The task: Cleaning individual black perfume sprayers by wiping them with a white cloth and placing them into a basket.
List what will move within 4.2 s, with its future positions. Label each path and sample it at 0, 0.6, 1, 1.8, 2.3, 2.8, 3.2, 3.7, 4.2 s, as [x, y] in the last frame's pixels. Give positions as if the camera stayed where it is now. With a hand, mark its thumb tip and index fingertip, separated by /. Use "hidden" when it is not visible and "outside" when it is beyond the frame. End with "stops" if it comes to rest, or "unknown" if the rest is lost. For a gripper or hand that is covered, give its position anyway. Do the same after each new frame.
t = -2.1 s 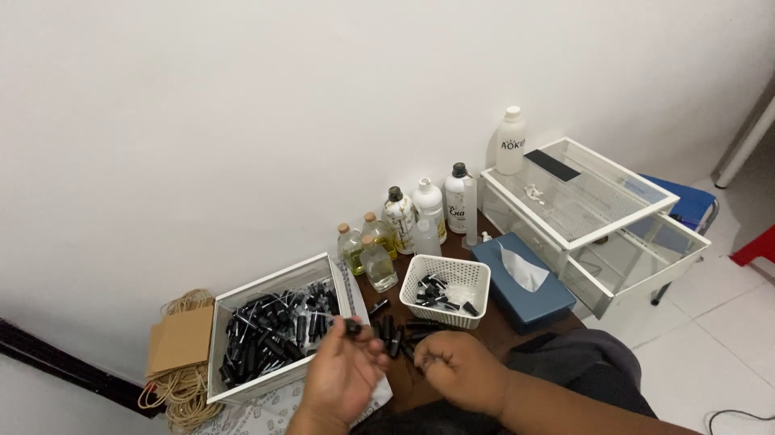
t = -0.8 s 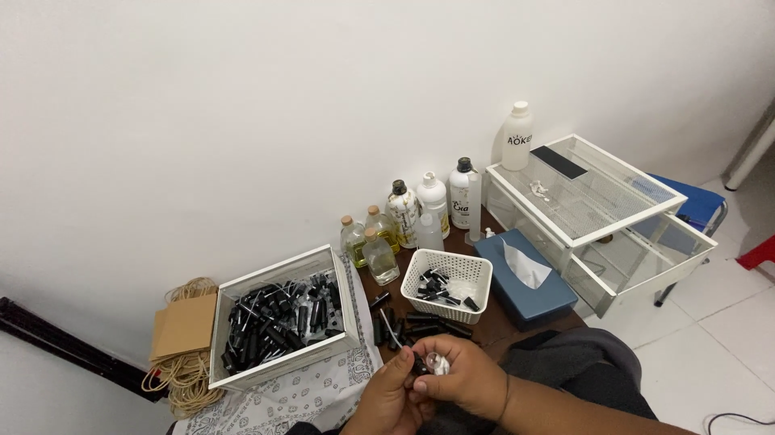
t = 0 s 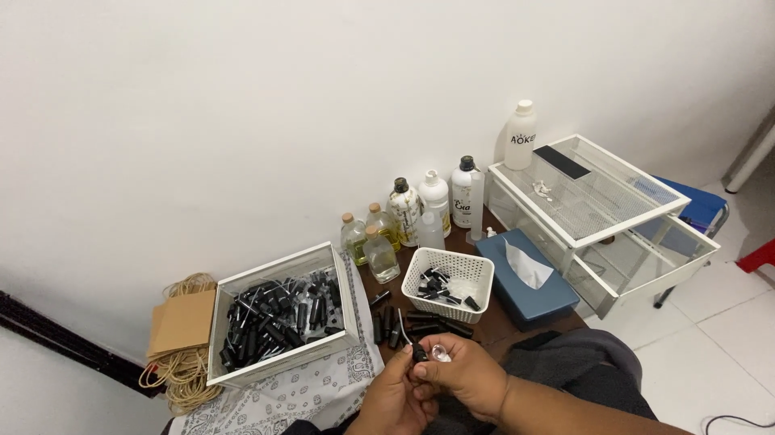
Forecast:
crumpled white cloth: [441, 354] [442, 357] [441, 360] [443, 362] [441, 366] [438, 369] [431, 350] [429, 348] [424, 363]
black sprayer with dip tube: [418, 352] [418, 354] [417, 355] [419, 360] [403, 355] [402, 357] [415, 358] [427, 370] [417, 373]
left hand: [412, 343]/[423, 355] [413, 346]/[423, 351] [411, 346]/[423, 358] [412, 349]/[422, 362] [391, 349]/[410, 347] [393, 352]/[417, 348] [404, 353]/[408, 351] [421, 363]/[426, 354] [411, 358]/[420, 364]
right hand: [415, 368]/[413, 352] [414, 369]/[415, 357] [413, 373]/[412, 355] [416, 378]/[418, 362] [435, 356]/[416, 336] [416, 395]/[411, 337] [433, 358]/[424, 333] [434, 352]/[425, 339] [422, 368]/[417, 363]

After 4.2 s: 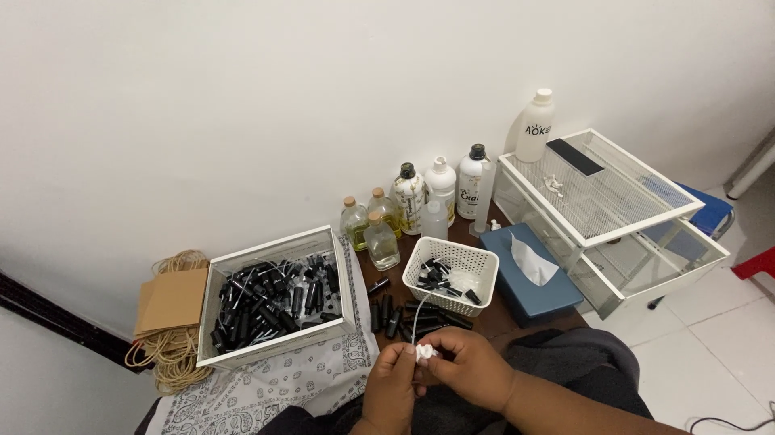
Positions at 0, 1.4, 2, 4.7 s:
crumpled white cloth: [425, 353] [447, 326] [446, 319] hidden
black sprayer with dip tube: [417, 362] [431, 388] [421, 385] hidden
left hand: [410, 347]/[419, 353] [435, 373]/[434, 384] [423, 359]/[433, 374] [290, 303]/[288, 301]
right hand: [423, 358]/[418, 353] [441, 321]/[435, 325] [443, 314]/[432, 314] unknown

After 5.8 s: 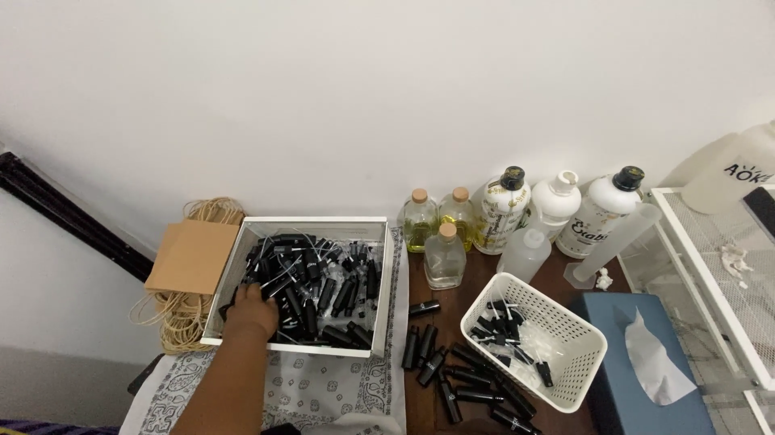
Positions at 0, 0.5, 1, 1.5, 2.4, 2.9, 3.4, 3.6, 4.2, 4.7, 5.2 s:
black sprayer with dip tube: hidden [266, 290] [453, 404] outside outside outside outside outside [435, 428] [451, 430] [455, 427]
left hand: [272, 298]/[259, 292] [271, 285]/[274, 279] [444, 394]/[449, 385] [472, 430]/[483, 423] [476, 429]/[477, 434] outside outside outside [429, 401]/outside [441, 413]/outside [445, 418]/[468, 429]

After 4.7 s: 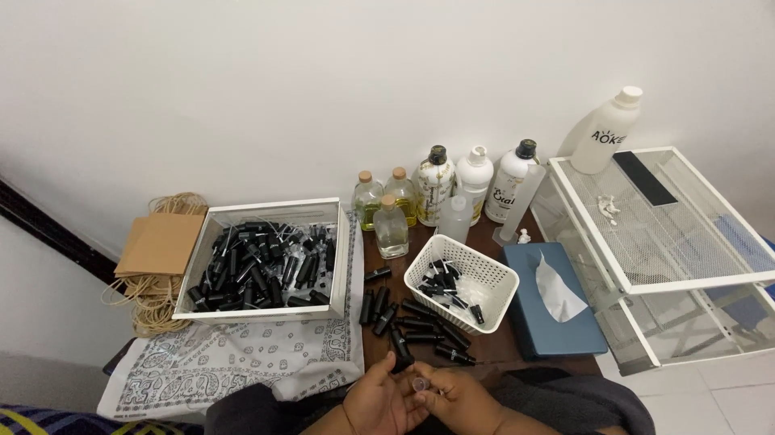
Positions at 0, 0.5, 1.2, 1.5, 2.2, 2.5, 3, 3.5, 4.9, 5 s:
crumpled white cloth: hidden [443, 389] [449, 382] [445, 386] [444, 382] [445, 384] [447, 383] [447, 384] [424, 367] [424, 371]
black sprayer with dip tube: [401, 364] [404, 360] [414, 369] [418, 376] [419, 370] [420, 371] [422, 373] [422, 374] [413, 381] [413, 384]
left hand: [393, 351]/[419, 370] [395, 353]/[415, 360] [413, 366]/[411, 374] [421, 369]/[425, 382] [415, 360]/[420, 379] [418, 360]/[421, 378] [418, 363]/[420, 382] stops
right hand: [417, 394]/[409, 382] [418, 389]/[414, 356] [421, 387]/[422, 371] [416, 397]/[416, 371] [418, 387]/[415, 366] [417, 387]/[414, 366] [418, 389]/[413, 370] [418, 391]/[413, 375] [425, 370]/[421, 357] [423, 374]/[418, 363]

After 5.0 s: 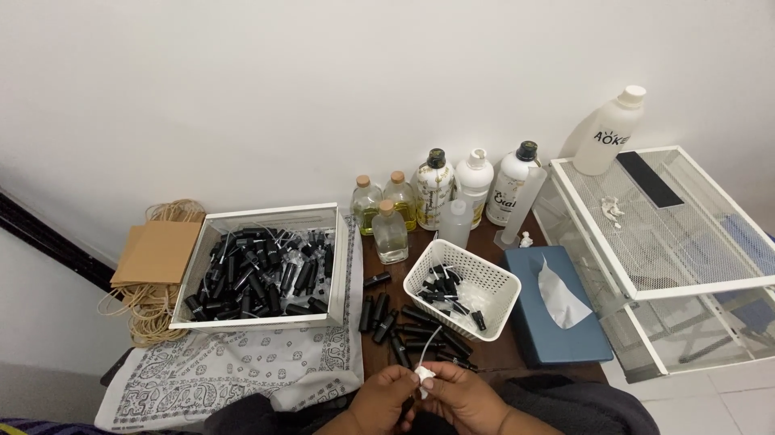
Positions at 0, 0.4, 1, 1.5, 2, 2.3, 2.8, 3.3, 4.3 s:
crumpled white cloth: [424, 377] [428, 379] [428, 366] [427, 381] [448, 354] [447, 350] [451, 356] [428, 379] [440, 360]
black sprayer with dip tube: [413, 390] [426, 405] [409, 403] [410, 414] [412, 421] [409, 416] [407, 422] [389, 409] [377, 394]
left hand: [419, 374]/[414, 387] [436, 409]/[433, 412] [421, 383]/[418, 390] [429, 394]/[424, 402] [428, 400]/[424, 406] [424, 393]/[421, 402] [421, 404]/[414, 417] [405, 380]/[403, 389] [387, 367]/[382, 377]
right hand: [424, 380]/[418, 369] [426, 378]/[422, 374] [436, 360]/[428, 367] [424, 387]/[419, 387] [443, 358]/[445, 361] [443, 356]/[443, 358] [441, 367]/[443, 370] [420, 391]/[415, 376] [439, 366]/[431, 352]

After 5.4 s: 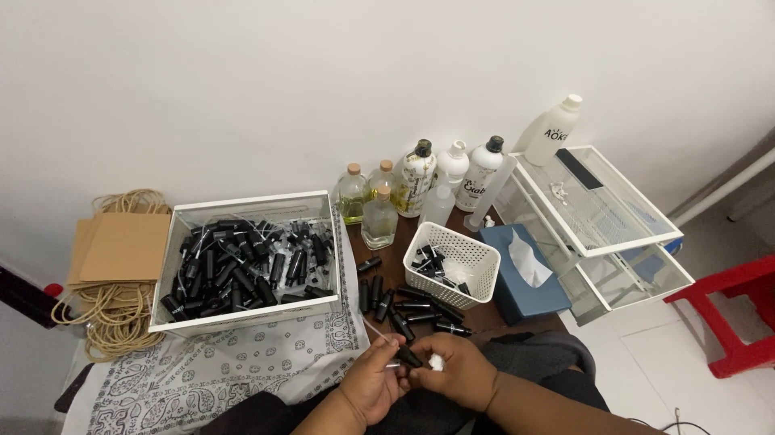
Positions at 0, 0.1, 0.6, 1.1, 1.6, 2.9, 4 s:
left hand: [399, 344]/[400, 340] [402, 345]/[401, 339] [409, 351]/[411, 341] [412, 351]/[409, 351] [406, 345]/[408, 345] [417, 374]/[417, 361] [318, 296]/[318, 297]
right hand: [413, 374]/[409, 352] [416, 369]/[411, 348] [413, 382]/[405, 343] [413, 371]/[406, 349] [412, 368]/[406, 341] [425, 385]/[414, 380] [422, 349]/[438, 361]

